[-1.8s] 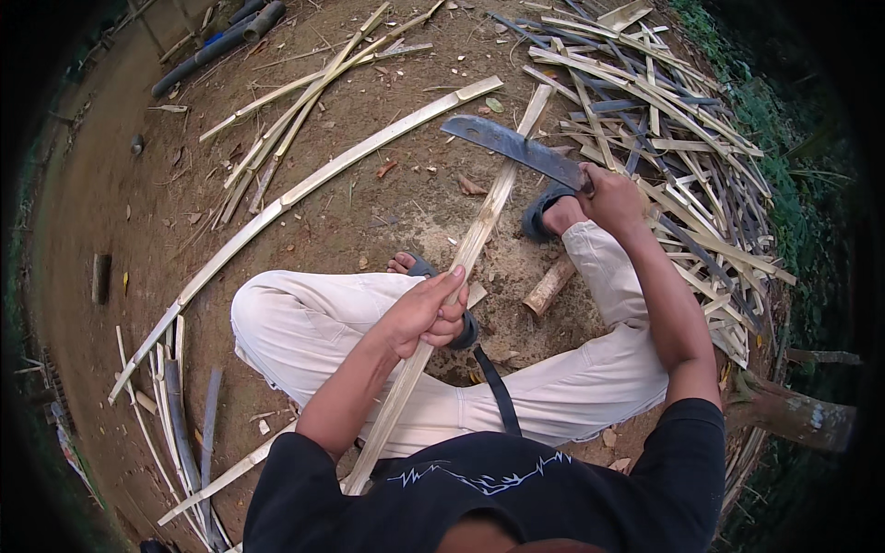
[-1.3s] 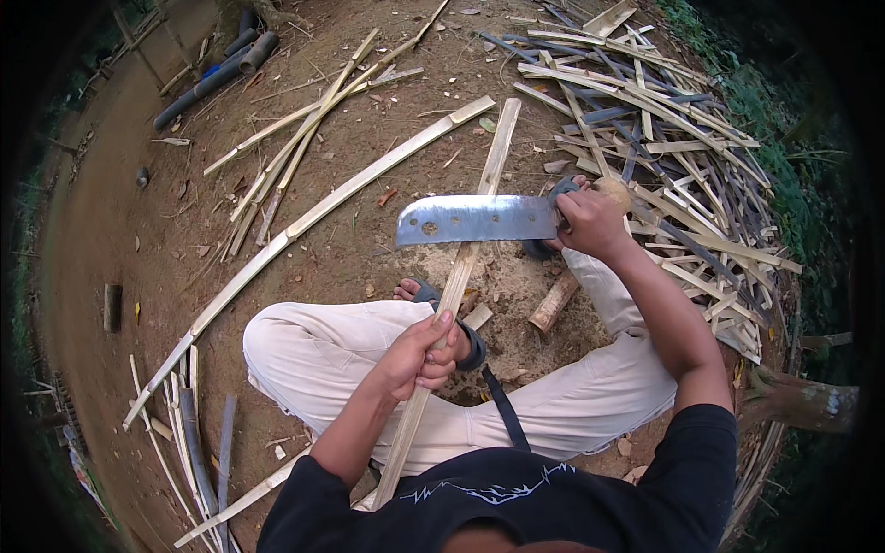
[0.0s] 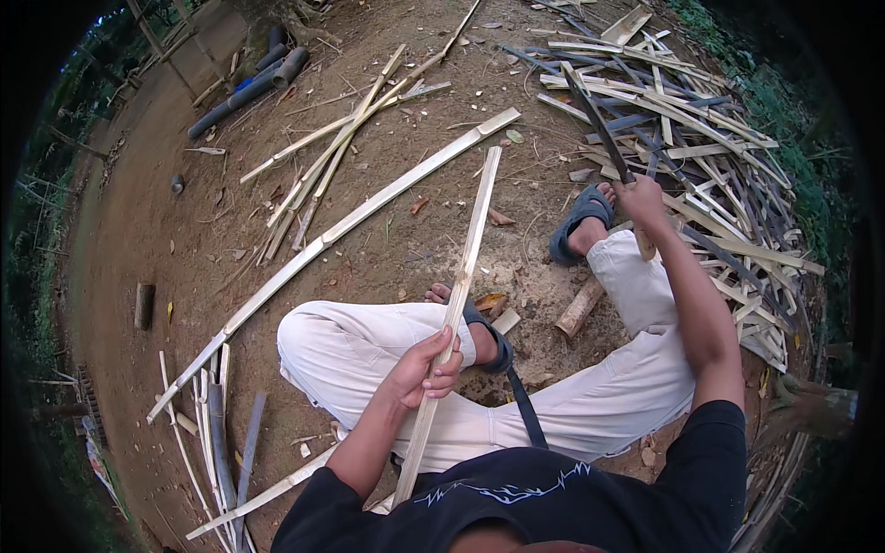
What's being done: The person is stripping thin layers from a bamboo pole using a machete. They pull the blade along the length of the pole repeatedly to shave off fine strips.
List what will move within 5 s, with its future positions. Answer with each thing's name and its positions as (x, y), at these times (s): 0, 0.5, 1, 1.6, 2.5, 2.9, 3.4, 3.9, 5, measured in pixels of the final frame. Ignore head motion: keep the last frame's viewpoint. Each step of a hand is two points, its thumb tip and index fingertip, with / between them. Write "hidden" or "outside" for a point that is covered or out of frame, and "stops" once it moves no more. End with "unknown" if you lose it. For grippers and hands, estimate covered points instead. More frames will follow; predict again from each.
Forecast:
machete with wooden handle: (613, 149) (564, 148) (582, 137) (532, 186) (506, 248) (510, 245) (562, 168) (548, 172) (608, 129)
bamboo strip with dark outer skin and pale inside: (454, 312) (487, 312) (491, 303) (468, 293) (469, 302) (467, 299) (474, 303) (471, 300) (515, 300)
left hand: (441, 329)/(456, 349) (486, 285)/(507, 316) (462, 326)/(471, 369) (462, 333)/(459, 356) (464, 340)/(460, 355) (453, 362)/(449, 373) (443, 394)/(434, 408) (434, 409)/(425, 419) (474, 366)/(481, 394)
right hand: (611, 182)/(622, 187) (526, 176)/(542, 184) (561, 157)/(568, 173) (575, 217)/(579, 211) (567, 245)/(569, 234) (565, 247)/(570, 234) (596, 202)/(606, 195) (594, 197)/(601, 189) (568, 155)/(585, 158)

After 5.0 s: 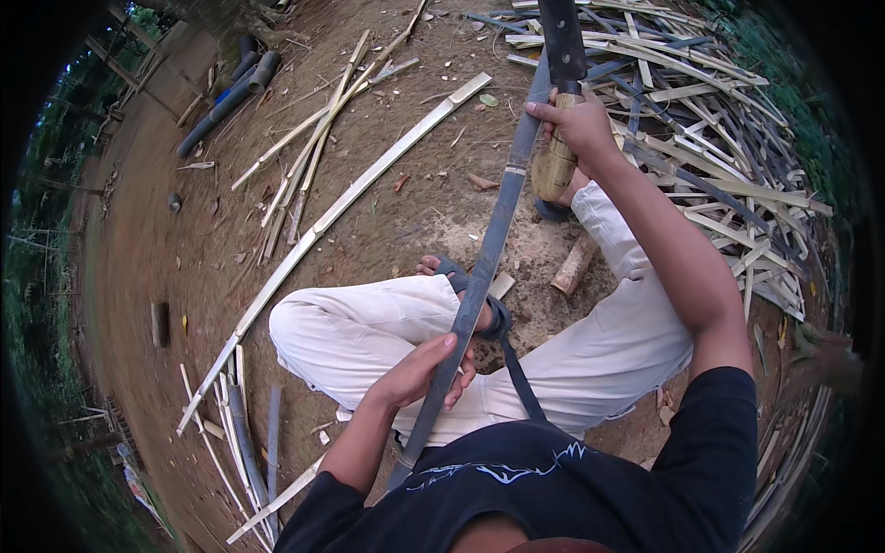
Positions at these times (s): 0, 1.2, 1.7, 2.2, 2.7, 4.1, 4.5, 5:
machete with wooden handle: (566, 72) (501, 150) (496, 163) (502, 147) (531, 107) (519, 80) (461, 280) (468, 298)
bamboo strip with dark outer skin and pale inside: (488, 260) (457, 231) (445, 227) (456, 221) (450, 223) (473, 234) (455, 241) (455, 251)
left hand: (454, 332)/(466, 361) (436, 332)/(437, 363) (422, 334)/(425, 366) (426, 341)/(427, 372) (420, 340)/(421, 371) (452, 321)/(455, 355) (445, 297)/(450, 319) (448, 315)/(454, 338)
right hand: (528, 105)/(547, 106) (559, 173)/(561, 163) (559, 167)/(567, 156) (563, 165)/(570, 154) (567, 149)/(577, 137) (503, 105)/(523, 125) (510, 290)/(515, 266) (523, 287)/(528, 264)

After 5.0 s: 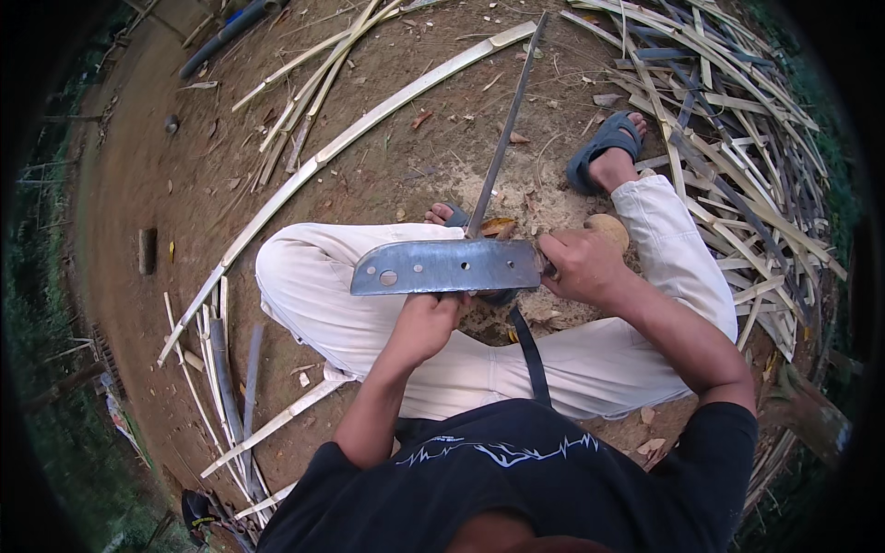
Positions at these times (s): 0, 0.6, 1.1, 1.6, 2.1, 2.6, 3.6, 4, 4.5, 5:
machete with wooden handle: (484, 264) (498, 232) (551, 156) (531, 182) (591, 86) (478, 243) (525, 174) (575, 49) (728, 103) (761, 101)
bamboo strip with dark outer skin and pale inside: (480, 210) (483, 201) (478, 212) (473, 207) (476, 190) (474, 199) (466, 249) (456, 71) outside (413, 137)
left hand: (461, 282)/(463, 308) (459, 291)/(458, 319) (450, 304)/(447, 331) (433, 319)/(430, 344) (408, 332)/(408, 356) (415, 306)/(432, 320) (427, 285)/(462, 317) (496, 77)/(479, 29) unknown
right hand: (547, 264)/(557, 241) (557, 233)/(568, 214) (585, 187)/(596, 175) (572, 190)/(583, 175) (612, 117)/(620, 114) (527, 274)/(540, 258) (471, 215)/(496, 210) (477, 48)/(489, 69) (670, 88)/(663, 110) (690, 97)/(672, 102)

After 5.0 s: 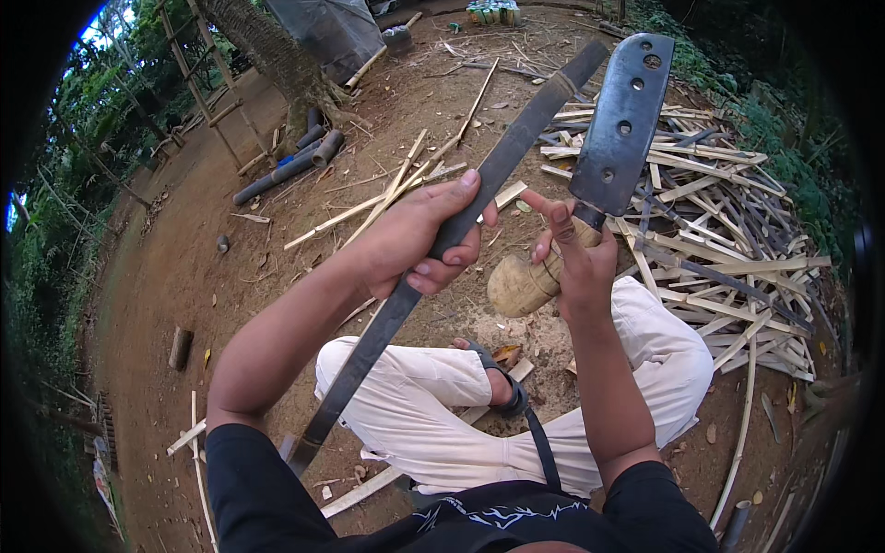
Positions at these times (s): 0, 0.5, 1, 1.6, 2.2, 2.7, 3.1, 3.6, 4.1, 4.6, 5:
machete with wooden handle: (602, 182) (585, 247) (556, 256) (526, 305) (534, 289) (563, 244) (489, 364) (545, 261) (490, 354) (521, 306) (531, 290)
bamboo strip with dark outer skin and pale inside: (442, 246) (500, 338) (479, 359) (479, 369) (479, 369) (476, 381) (461, 381) (480, 386) (472, 384) (478, 377) (477, 379)
left hand: (470, 168)/(490, 218) (479, 314)/(511, 347) (468, 377)/(470, 406) (471, 398)/(468, 415) (458, 416)/(451, 438) (450, 415)/(457, 440) (451, 391)/(463, 409) (453, 413)/(460, 435) (455, 401)/(471, 438) stops
right hand: (557, 205)/(560, 212) (540, 262)/(557, 262) (554, 305)/(565, 300) (571, 305)/(577, 297) (579, 290)/(589, 282) (589, 281)/(599, 274) (541, 357)/(547, 350) (578, 294)/(584, 286) (545, 356)/(548, 347) (569, 311)/(574, 301) (567, 314)/(572, 306)

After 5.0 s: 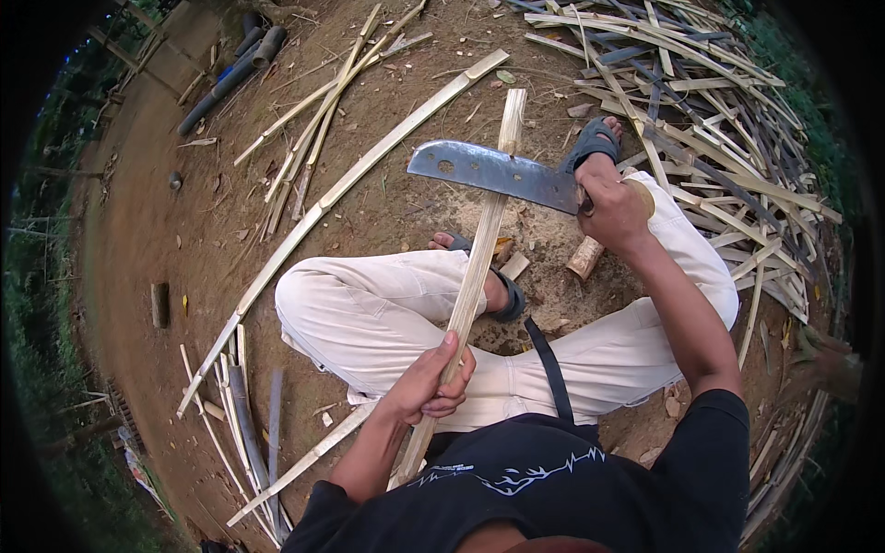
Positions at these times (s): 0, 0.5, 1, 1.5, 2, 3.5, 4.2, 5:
machete with wooden handle: (526, 181) (528, 188) (518, 219) (559, 123) (553, 160) (569, 234) (553, 264) (536, 250)
bamboo strip with dark outer skin and pale inside: (467, 301) (473, 304) (454, 301) (434, 303) (211, 369) (317, 345) (272, 294) (272, 294)
yellowish bamboo strip with weathered grey end: (325, 127) (325, 127) (325, 127) (325, 127) (325, 127) (325, 127) (325, 127) (259, 78)
left hand: (448, 332)/(467, 378) (453, 344)/(468, 391) (438, 354)/(456, 398) (418, 327)/(449, 360) (228, 325)/(236, 336) (334, 340)/(322, 343) (310, 203)/(301, 204) (172, 161)/(174, 163)
right hand: (572, 212)/(579, 203) (589, 201)/(595, 190) (590, 202)/(595, 191) (588, 178)/(596, 176) (580, 205)/(586, 200) (591, 263)/(601, 256) (552, 309)/(563, 308) (538, 288)/(549, 288)

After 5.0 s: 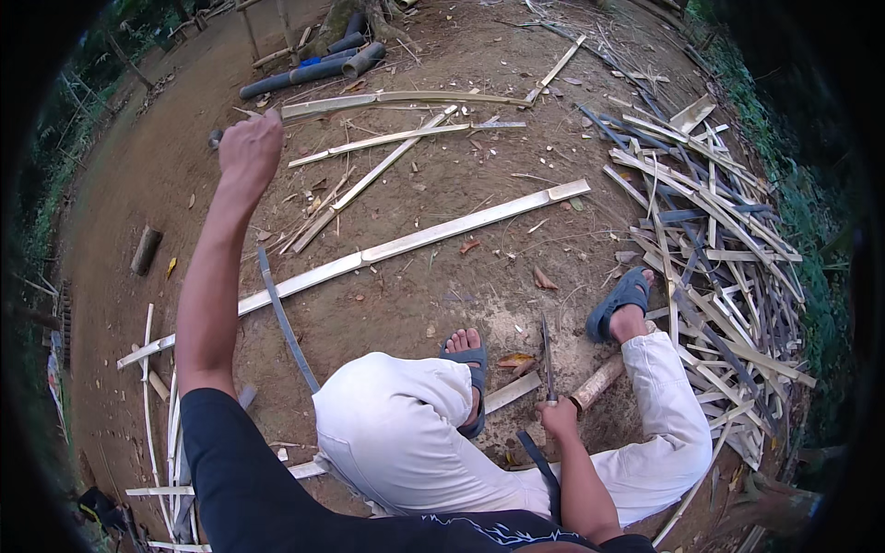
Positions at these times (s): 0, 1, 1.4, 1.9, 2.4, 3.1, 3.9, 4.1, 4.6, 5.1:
machete with wooden handle: (549, 371) (601, 338) (503, 395) (472, 443) (496, 437) (560, 365) (583, 343) (592, 339) (607, 321) (606, 356)
yellowish bamboo strip with weathered grey end: (380, 97) (580, 312) (540, 346) (541, 376) (554, 372) (573, 325) (575, 322) (579, 323) (575, 315) hidden
left hand: (257, 130)/(257, 132) (473, 399)/(463, 418) (462, 436)/(461, 448) (479, 454)/(486, 469) (510, 460)/(514, 465) (547, 436)/(554, 431) (559, 436)/(561, 439) (571, 445)/(568, 450) (573, 503)/(567, 474) (526, 411)/(547, 393)
right hand: (540, 405)/(549, 408) (565, 378)/(568, 385) (524, 439)/(539, 423) (523, 476)/(536, 457) (558, 452)/(570, 444) (573, 408)/(580, 403) (556, 383)/(572, 384) (562, 380)/(574, 378) (580, 378)/(580, 358) (581, 401)/(585, 381)

